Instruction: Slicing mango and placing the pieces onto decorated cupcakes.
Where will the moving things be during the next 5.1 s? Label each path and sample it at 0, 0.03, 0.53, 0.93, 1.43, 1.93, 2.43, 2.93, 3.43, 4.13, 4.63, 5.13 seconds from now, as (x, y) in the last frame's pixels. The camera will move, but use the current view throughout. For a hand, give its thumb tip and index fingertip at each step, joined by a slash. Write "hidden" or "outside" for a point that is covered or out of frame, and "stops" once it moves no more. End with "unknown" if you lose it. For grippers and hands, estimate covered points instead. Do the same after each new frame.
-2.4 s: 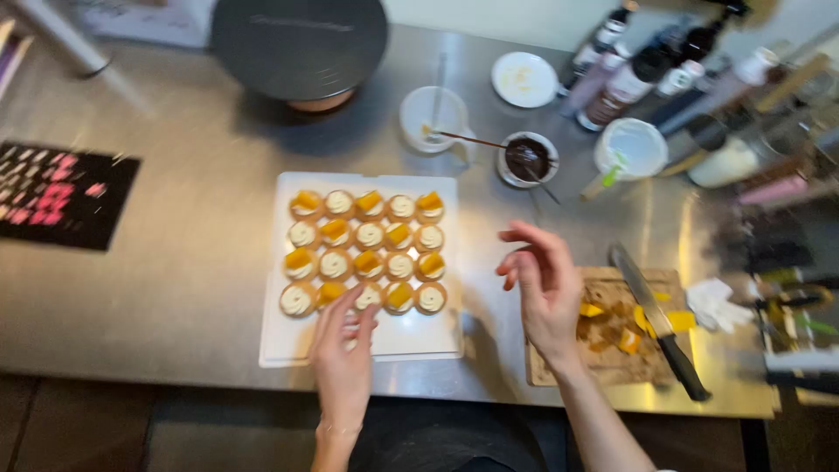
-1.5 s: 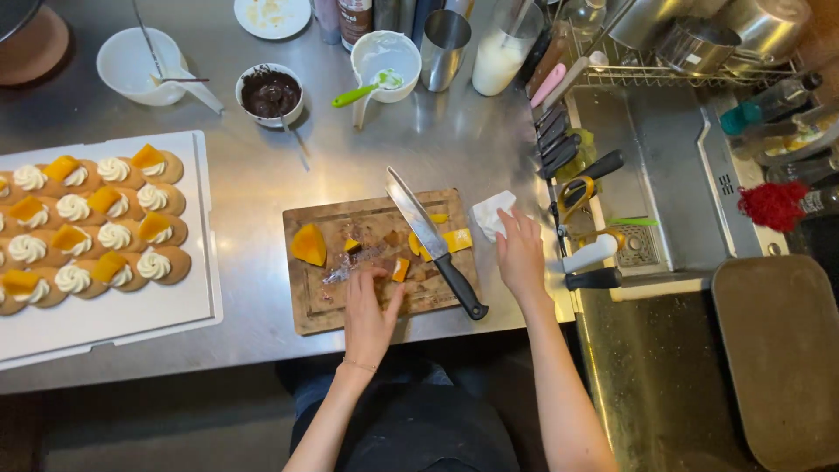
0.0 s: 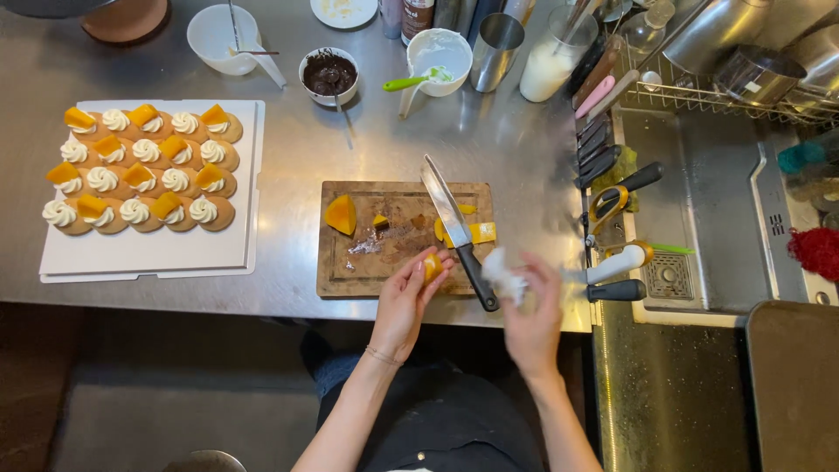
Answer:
black-handled kitchen knife: (458, 231) (458, 231) (458, 231) (458, 231) (458, 231) (458, 231) (458, 231) (458, 231) (458, 231) (478, 221) (443, 271) (439, 271)
crumpled white paper towel: (505, 274) (524, 265) (447, 271) (464, 259) (468, 260) (519, 254) (469, 265) (479, 242) (553, 227) (550, 208) stops
rectangular mango piece: (431, 267) (431, 266) (440, 264) (446, 263) (455, 261) (455, 268) (446, 261) (441, 247) (414, 247) (416, 237) (420, 238) (423, 238)
left hand: (419, 262)/(433, 248) (417, 260)/(432, 247) (421, 256)/(449, 246) (450, 256)/(454, 244) (444, 262)/(453, 254) (440, 265)/(452, 252) (436, 261)/(445, 248) (428, 252)/(444, 239) (401, 233)/(425, 224) (426, 252)/(410, 229) (424, 252)/(416, 231) (423, 253)/(418, 233)
right hand: (505, 284)/(518, 256) (521, 274)/(538, 247) (455, 280)/(432, 276) (476, 265)/(458, 241) (476, 273)/(468, 252) (518, 262)/(517, 241) (455, 271)/(467, 267) (464, 234)/(475, 234) (546, 236)/(567, 230) (475, 271)/(479, 295) (461, 322)/(473, 336) (456, 319)/(471, 331)

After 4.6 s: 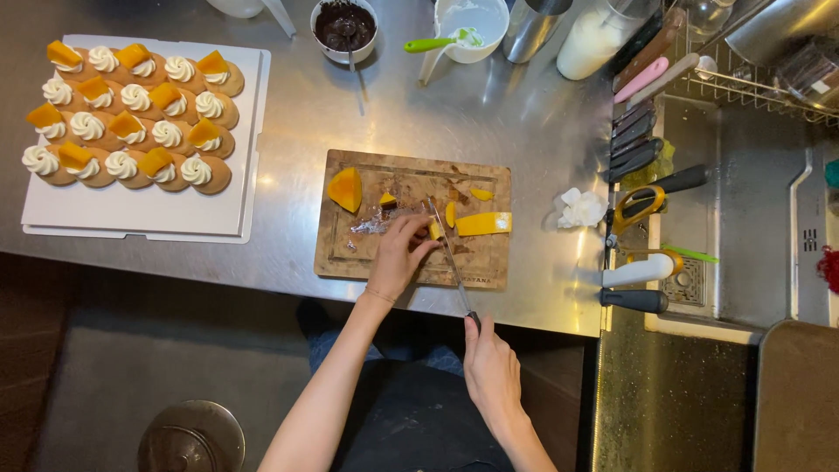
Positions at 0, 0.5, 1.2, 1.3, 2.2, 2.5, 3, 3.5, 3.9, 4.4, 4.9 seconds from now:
black-handled kitchen knife: (455, 269) (451, 269) (470, 273) (463, 276) (446, 275) (447, 270) (441, 279) (438, 282) (444, 281) (441, 280) (511, 260)
left hand: (436, 245)/(430, 221) (435, 246)/(432, 223) (431, 240)/(437, 217) (427, 241)/(426, 214) (424, 241)/(425, 224) (425, 242)/(421, 221) (421, 243)/(420, 225) (420, 242)/(415, 227) (419, 244)/(415, 227) (416, 244)/(413, 229) (450, 237)/(443, 212)
right hand: (468, 323)/(479, 337) (463, 318)/(477, 332) (483, 313)/(492, 325) (479, 317)/(492, 324) (463, 320)/(475, 331) (467, 317)/(473, 325) (459, 319)/(475, 325) (462, 320)/(476, 323) (469, 320)/(481, 326) (466, 322)/(480, 328) (517, 299)/(500, 315)

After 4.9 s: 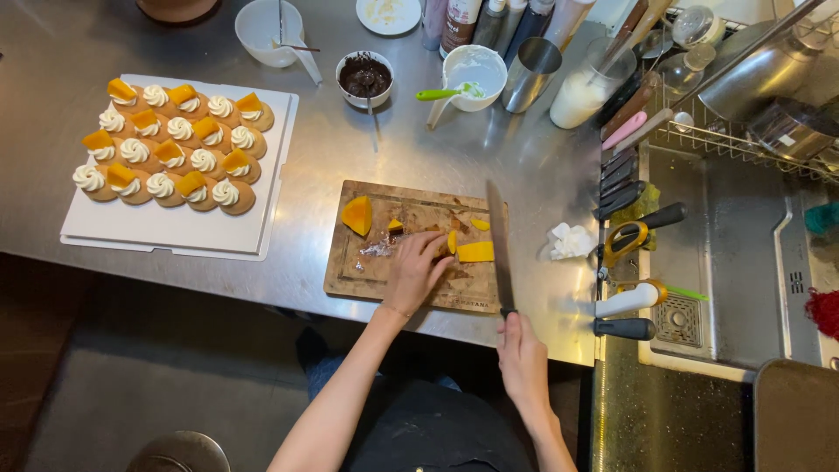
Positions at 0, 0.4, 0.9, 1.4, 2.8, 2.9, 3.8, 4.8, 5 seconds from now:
black-handled kitchen knife: (502, 266) (528, 215) (600, 261) outside (469, 271) (470, 268) (461, 275) (492, 262) (515, 279)
flat strip of mango peel: (477, 252) (476, 250) (522, 298) outside hidden hidden hidden hidden hidden
thin mango sliver: (452, 241) (452, 239) (452, 237) (479, 218) (465, 222) (463, 222) (461, 219) hidden hidden
left hand: (452, 258)/(445, 235) (455, 231)/(447, 220) (451, 249)/(457, 234) (485, 229)/(489, 219) (456, 225)/(457, 222) (455, 227)/(457, 221) (449, 224)/(451, 217) (481, 211)/(483, 204) (492, 216)/(491, 214)
right hand: (513, 317)/(497, 334) (497, 257)/(511, 257) (534, 309)/(546, 315) outside (463, 314)/(474, 329) (464, 313)/(475, 326) (459, 313)/(471, 332) (487, 298)/(488, 320) (512, 328)/(498, 335)

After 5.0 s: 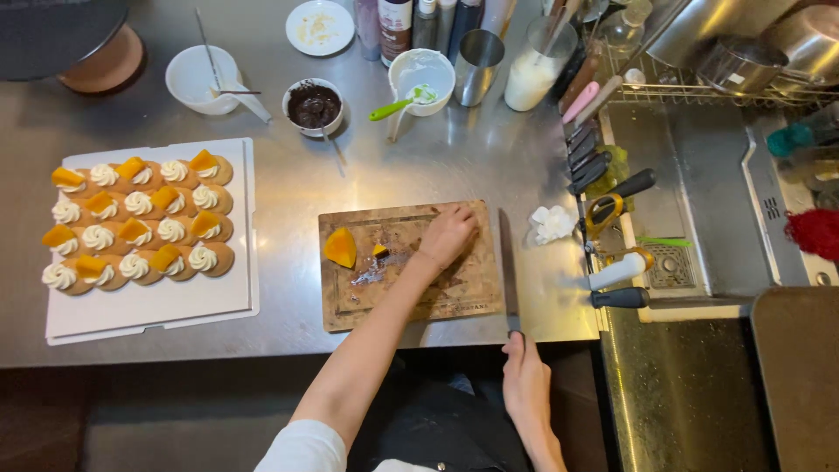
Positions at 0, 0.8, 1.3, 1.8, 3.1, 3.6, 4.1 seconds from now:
black-handled kitchen knife: (510, 288) (457, 301) (474, 297) (440, 305) (439, 301) (439, 305) (467, 294)
rectangular mango piece: hidden (416, 271) (450, 249) (463, 248) stops
small mango chunk: (379, 249) hidden hidden (409, 260) (414, 259) (416, 259) (431, 265)
left hand: (474, 227)/(472, 225) (379, 245)/(373, 246) (381, 251)/(373, 245) (408, 271)/(402, 255) (408, 270)/(405, 262) (409, 267)/(407, 262) (429, 264)/(412, 243)
right hand: (518, 340)/(506, 346) (489, 348)/(496, 346) (497, 332)/(499, 353) (458, 350)/(471, 354) (455, 346)/(468, 354) (451, 346)/(468, 355) (484, 337)/(484, 351)

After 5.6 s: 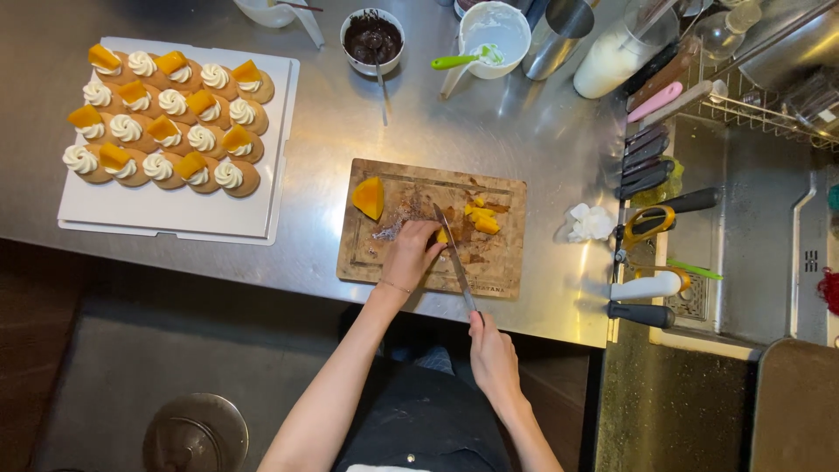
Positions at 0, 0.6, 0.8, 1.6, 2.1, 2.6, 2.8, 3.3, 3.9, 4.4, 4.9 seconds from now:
black-handled kitchen knife: (460, 273) (446, 251) (440, 249) (435, 259) (430, 246) (439, 263) (428, 255) (421, 256) (424, 256) (499, 239) (516, 222)
large mango wedge: (367, 198) (373, 203) (421, 227) (417, 224) (418, 223) (415, 222) (411, 225) (413, 226) (422, 231) (441, 224) hidden
left hand: (440, 247)/(439, 227) (375, 223)/(375, 181) (418, 244)/(416, 209) (416, 241)/(413, 205) (416, 241)/(414, 207) (416, 239)/(409, 208) (416, 240)/(405, 213) (407, 239)/(407, 217) (392, 197)/(390, 185) (460, 260)/(440, 188) (466, 244)/(436, 205)
right hand: (475, 316)/(472, 328) (455, 301)/(447, 309) (448, 299)/(453, 305) (441, 305)/(456, 317) (432, 285)/(447, 291) (450, 317)/(458, 333) (435, 298)/(444, 313) (426, 293)/(438, 309) (439, 301)/(439, 313) (487, 277)/(465, 274) (494, 264)/(482, 260)

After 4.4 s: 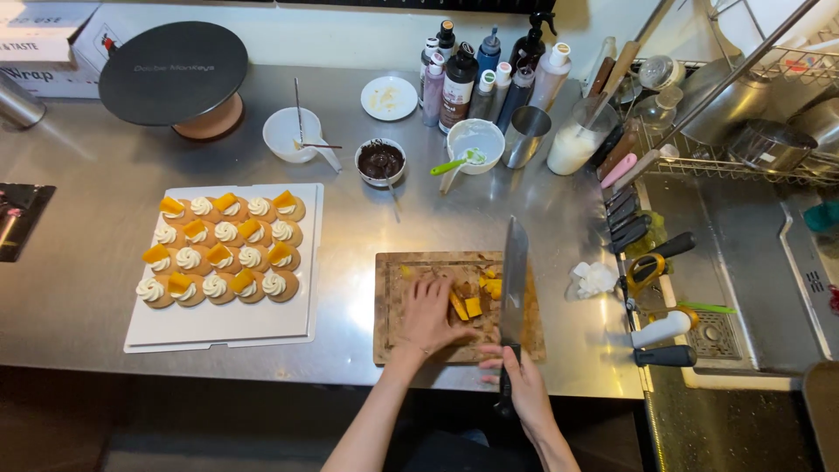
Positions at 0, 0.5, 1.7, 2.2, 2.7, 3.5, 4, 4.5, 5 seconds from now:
black-handled kitchen knife: (511, 312) (524, 294) (403, 292) (386, 288) (375, 303) (367, 295) (356, 293) (370, 276) (364, 294)
large mango wedge: (458, 305) hidden (415, 265) (409, 268) (408, 283) (400, 290) (389, 293) (394, 284) (403, 297)
left hand: (479, 337)/(451, 274) (483, 321)/(450, 289) (396, 248)/(401, 246) (383, 251)/(388, 254) (387, 253)/(394, 260) (382, 251)/(391, 267) (377, 252)/(393, 271) (361, 248)/(408, 245) (394, 296)/(402, 255)
right hand: (508, 349)/(487, 349) (512, 336)/(500, 334) (445, 323)/(442, 279) (433, 315)/(428, 275) (431, 328)/(423, 283) (427, 328)/(417, 282) (419, 323)/(406, 282) (427, 310)/(412, 277) (429, 324)/(418, 281)

